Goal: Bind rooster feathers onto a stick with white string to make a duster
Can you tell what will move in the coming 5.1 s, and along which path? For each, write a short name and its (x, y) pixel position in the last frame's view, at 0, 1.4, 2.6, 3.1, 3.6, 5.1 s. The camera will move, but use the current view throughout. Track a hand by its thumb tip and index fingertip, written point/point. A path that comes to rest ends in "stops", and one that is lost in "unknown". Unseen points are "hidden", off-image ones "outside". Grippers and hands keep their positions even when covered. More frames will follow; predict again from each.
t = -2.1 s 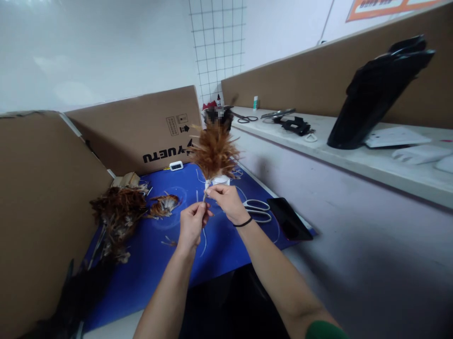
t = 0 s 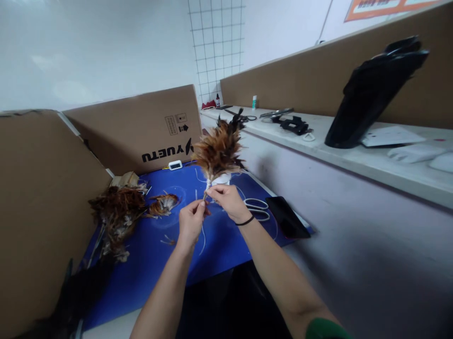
rooster feather duster on a stick: (216, 158) (217, 159) (220, 160) (227, 162) (230, 163) (220, 164)
white string: (207, 188) (211, 188) (213, 189) (215, 188) (217, 189) (212, 189)
left hand: (206, 201)/(210, 203) (207, 205)/(214, 210) (212, 206)/(216, 211) (207, 209)/(210, 206) (211, 209)/(215, 208) (206, 209)/(210, 208)
right hand: (207, 191)/(206, 194) (210, 189)/(210, 196) (213, 188)/(218, 194) (216, 187)/(220, 193) (216, 185)/(224, 194) (213, 189)/(215, 193)

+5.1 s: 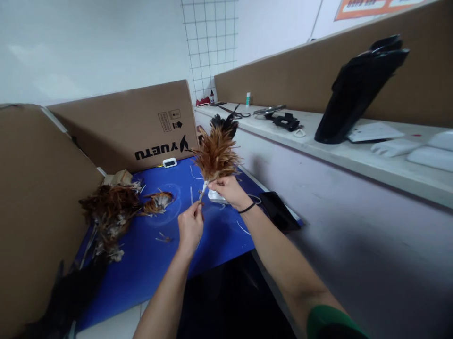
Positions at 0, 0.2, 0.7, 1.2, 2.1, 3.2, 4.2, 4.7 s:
rooster feather duster on a stick: (214, 160) (216, 159) (219, 158) (216, 161) (205, 161) (204, 162) (206, 163) (208, 163)
white string: (207, 186) (208, 186) (211, 184) (208, 185) (202, 186) (201, 191) (202, 193) (203, 194)
left hand: (201, 206)/(205, 205) (199, 207)/(202, 200) (208, 200)/(216, 202) (201, 203)/(205, 203) (201, 202)/(206, 203) stops
right hand: (208, 185)/(210, 189) (209, 185)/(213, 190) (213, 181)/(221, 189) (210, 184)/(211, 189) (203, 185)/(207, 194) (202, 190)/(201, 197) (203, 194)/(202, 200) (202, 195)/(203, 201)

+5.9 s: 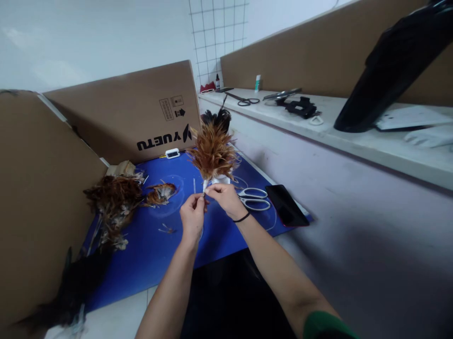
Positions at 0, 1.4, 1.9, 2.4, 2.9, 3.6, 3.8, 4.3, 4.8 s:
rooster feather duster on a stick: (212, 158) (217, 161) (213, 161) (209, 164) (207, 167) (200, 172) (198, 172) (177, 170) (175, 171)
white string: (205, 189) (208, 192) (207, 194) (204, 195) (204, 198) (204, 201) (204, 202) (190, 200) (188, 201)
left hand: (203, 197)/(206, 197) (211, 198)/(208, 192) (208, 195)/(208, 193) (205, 196)/(205, 198) (205, 197)/(204, 201) (202, 201)/(199, 204) (199, 202)/(197, 205) (185, 200)/(182, 203) (181, 199)/(179, 203)
right hand: (206, 190)/(205, 194) (208, 195)/(209, 198) (208, 197)/(208, 200) (207, 200)/(207, 203) (208, 202)/(208, 205) (211, 201)/(207, 203) (214, 201)/(210, 203) (256, 197)/(253, 195) unknown

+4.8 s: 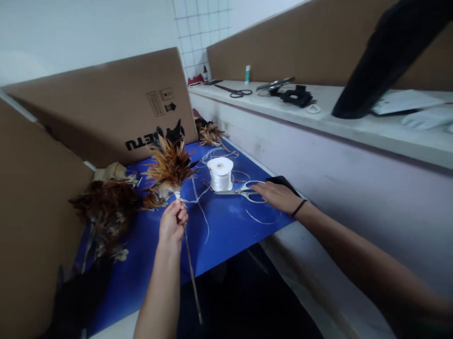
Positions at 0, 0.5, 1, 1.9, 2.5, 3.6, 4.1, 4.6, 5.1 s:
rooster feather duster on a stick: (173, 170) (169, 171) (169, 170) (172, 170) (172, 171) (179, 179) (180, 182) (178, 185) (184, 180)
large silver scissors: (243, 191) (256, 218) (219, 248) (205, 231) (212, 225) (243, 216) stops
white string: (190, 202) (189, 201) (188, 200) (187, 201) (186, 207) stops
left hand: (183, 200)/(180, 204) (179, 200)/(178, 204) (179, 200)/(178, 204) (182, 201)/(180, 206) (182, 202)/(181, 205) (186, 206)/(183, 208) (183, 207)/(181, 209) (184, 207)/(180, 211) (188, 209)/(183, 205)

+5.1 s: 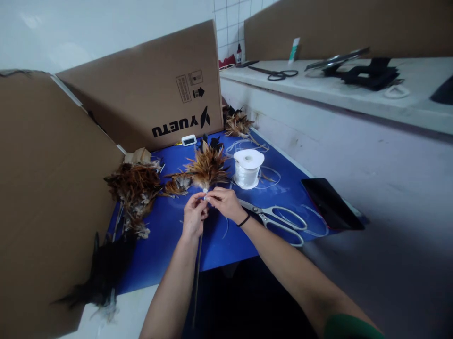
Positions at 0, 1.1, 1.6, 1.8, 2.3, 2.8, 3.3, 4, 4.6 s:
rooster feather duster on a stick: (207, 170) (212, 179) (212, 181) (212, 182) (210, 181) (209, 181) (210, 181) stops
left hand: (209, 201)/(204, 196) (206, 203)/(207, 204) (206, 204)/(209, 207) (206, 204)/(209, 207) (206, 206)/(210, 206) (205, 205)/(210, 208) stops
right hand: (208, 197)/(204, 199) (206, 201)/(205, 201) (212, 203)/(208, 201) (212, 203)/(208, 202) (212, 203)/(210, 202) (213, 201)/(205, 199) (210, 202)/(208, 206) (208, 203)/(207, 207) (208, 207)/(204, 202)

